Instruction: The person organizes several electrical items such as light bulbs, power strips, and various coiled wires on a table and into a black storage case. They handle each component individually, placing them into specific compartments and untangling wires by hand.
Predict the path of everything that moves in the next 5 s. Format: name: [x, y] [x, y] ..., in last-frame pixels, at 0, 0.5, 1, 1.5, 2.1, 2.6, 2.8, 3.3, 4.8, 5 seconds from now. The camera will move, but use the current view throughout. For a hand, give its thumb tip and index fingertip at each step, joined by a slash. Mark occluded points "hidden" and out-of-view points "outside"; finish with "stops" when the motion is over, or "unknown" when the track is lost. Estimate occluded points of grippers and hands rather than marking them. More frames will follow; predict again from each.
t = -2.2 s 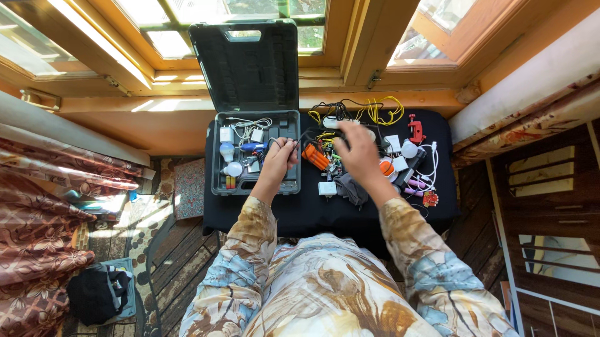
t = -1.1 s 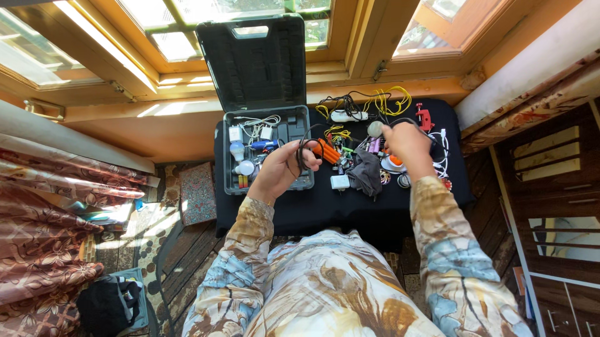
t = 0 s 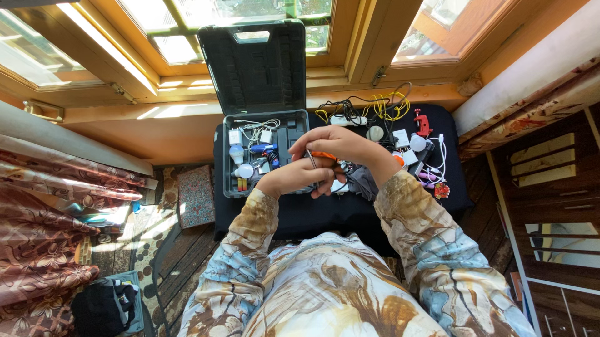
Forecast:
black cable: [313, 166] [315, 155] [319, 144] [323, 141] [319, 130] [346, 130] [365, 134] [361, 140] [299, 136] [287, 129]
left hand: [332, 171]/[341, 178] [308, 131]/[331, 146] [306, 136]/[325, 142] [311, 139]/[319, 160] [301, 111]/[314, 116] [339, 121]/[343, 130] [358, 133]/[364, 145] [340, 117]/[354, 122] [283, 133]/[298, 141] [273, 116]/[283, 117]
right hand: [309, 146]/[293, 147] [321, 145]/[317, 144] [334, 148]/[315, 132] [334, 143]/[323, 138] [335, 143]/[326, 145] [370, 144]/[365, 135] [379, 131]/[374, 123] [373, 139]/[367, 144] [315, 105]/[311, 109] [310, 146]/[306, 149]

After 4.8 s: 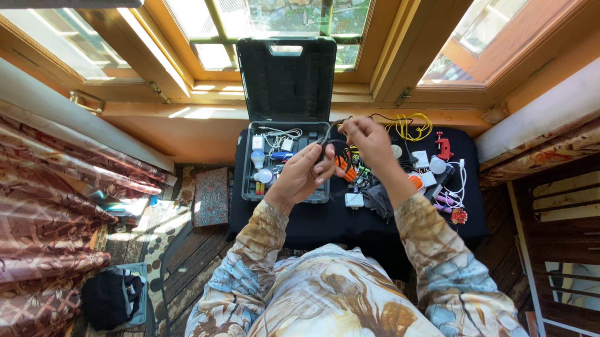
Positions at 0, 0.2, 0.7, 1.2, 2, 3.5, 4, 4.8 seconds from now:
black cable: [330, 150] [318, 142] [330, 154] [345, 139] [382, 175] [377, 162] [366, 161] [348, 150]
left hand: [317, 145]/[330, 154] [308, 128]/[317, 130] [328, 150]/[330, 160] [326, 125]/[341, 133] [370, 158]/[375, 180] [367, 149]/[385, 154] [351, 150]/[369, 165] [338, 132]/[345, 136]
right hand: [348, 122]/[343, 125] [337, 160]/[332, 162] [340, 153]/[346, 148] [353, 160]/[346, 154] [391, 147]/[376, 137] [385, 158]/[372, 145] [373, 156]/[355, 151] [355, 188]/[356, 180]

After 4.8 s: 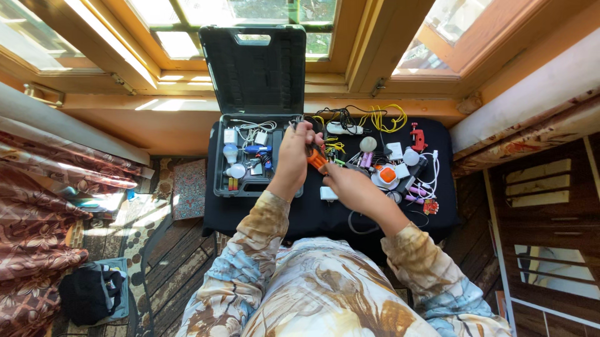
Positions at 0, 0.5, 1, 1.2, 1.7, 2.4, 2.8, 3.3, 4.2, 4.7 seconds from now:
black cable: [315, 142] [333, 159] [327, 153] [331, 152] [335, 155] [335, 145] [329, 142] [328, 151] [318, 144] [309, 154]
left hand: [303, 124]/[311, 128] [324, 150]/[333, 167] [315, 142]/[331, 159] [322, 141]/[331, 146] [314, 139]/[330, 140] [343, 155]/[342, 153] [329, 147]/[335, 149] [312, 138]/[331, 148] [312, 141]/[322, 153] [288, 138]/[294, 153]
right hand: [324, 181]/[325, 173] [340, 146]/[340, 133] [336, 154]/[324, 137] [341, 149]/[336, 134] [343, 147]/[336, 133] [339, 143]/[332, 130] [331, 145]/[326, 132] [334, 142]/[328, 131] [325, 140]/[318, 131] [327, 155]/[327, 130]

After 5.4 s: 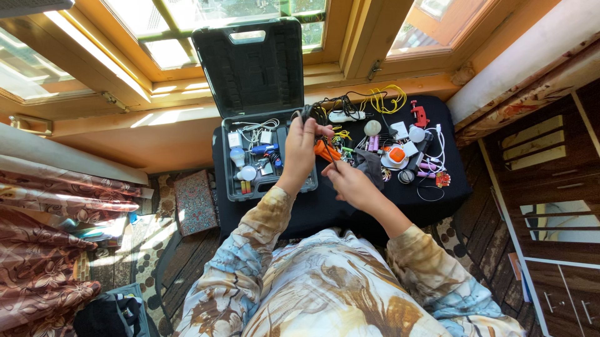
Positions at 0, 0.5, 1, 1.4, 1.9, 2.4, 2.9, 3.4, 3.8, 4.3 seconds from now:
black cable: [309, 122] [347, 156] [351, 140] [364, 137] [369, 133] [386, 131] [377, 144] [351, 126] [344, 122] [343, 124]
left hand: [311, 119]/[319, 125] [337, 139]/[340, 160] [350, 131]/[350, 129] [359, 124]/[357, 117] [363, 123]/[358, 125] [388, 125]/[377, 125] [363, 126]/[368, 131] [338, 114]/[348, 122] [331, 109]/[333, 117] [340, 113]/[335, 112]
right hand: [329, 169]/[326, 173] [349, 145]/[350, 136] [366, 117]/[356, 115] [367, 128]/[360, 131] [409, 125]/[412, 101] [384, 130]/[381, 114] [382, 128]/[379, 119] [368, 128]/[367, 119] [376, 114]/[382, 92] [351, 125]/[349, 107]

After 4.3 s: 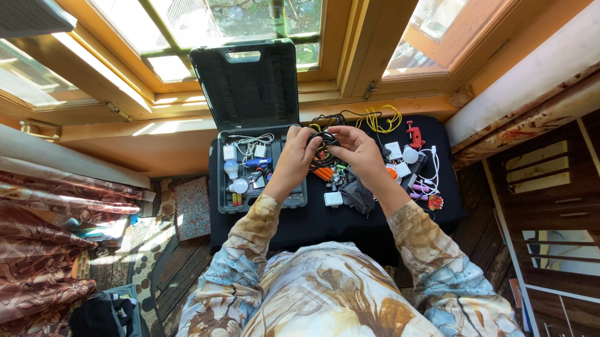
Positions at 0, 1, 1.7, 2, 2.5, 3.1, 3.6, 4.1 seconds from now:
black cable: [322, 148] [327, 167] [346, 173] [332, 188] [326, 194] [334, 164] [325, 154] [325, 140]
dark gray cloth: [358, 196] [358, 196] [358, 196] [353, 181] [358, 170] [351, 158] [367, 136] [348, 147]
left hand: [318, 137]/[315, 136] [325, 145]/[329, 154] [340, 170]/[341, 166] [328, 185]/[324, 182] [324, 194]/[316, 192] [328, 163]/[327, 154] [321, 151]/[324, 141] [317, 143]/[318, 131]
right hand: [331, 149]/[331, 132] [335, 165]/[328, 158] [363, 159]/[360, 157] [356, 193]/[361, 171] [358, 182]/[361, 170] [343, 162]/[344, 151] [355, 140]/[354, 123] [337, 153]/[348, 132]

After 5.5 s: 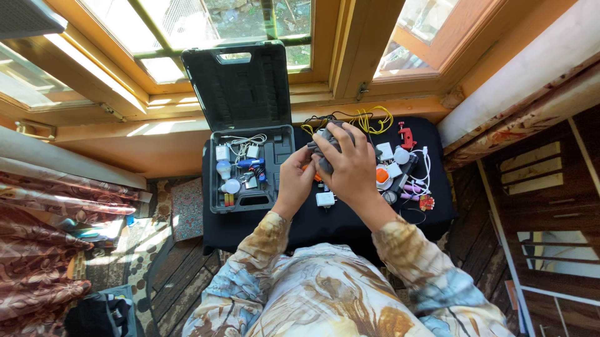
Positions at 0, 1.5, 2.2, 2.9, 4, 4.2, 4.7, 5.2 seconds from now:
black cable: [317, 155] [340, 152] [345, 148] [333, 159] [296, 166] [288, 159] [277, 160] [277, 163]
dark gray cloth: [331, 145] [366, 162] [384, 184] [376, 174] [317, 184] [301, 170] [297, 159] [277, 143]
left hand: [317, 158]/[319, 147] [332, 155]/[336, 151] [332, 151]/[344, 150] [337, 163]/[332, 159] [290, 159]/[293, 161] [280, 156]/[280, 152] [268, 159]/[280, 155] [271, 161]/[280, 157]
right hand: [321, 153]/[325, 135] [346, 168]/[346, 153] [380, 160]/[377, 155] [376, 145]/[376, 141] [309, 161]/[309, 161] [286, 165]/[293, 152] [290, 163]/[296, 141] [288, 166]/[274, 150]

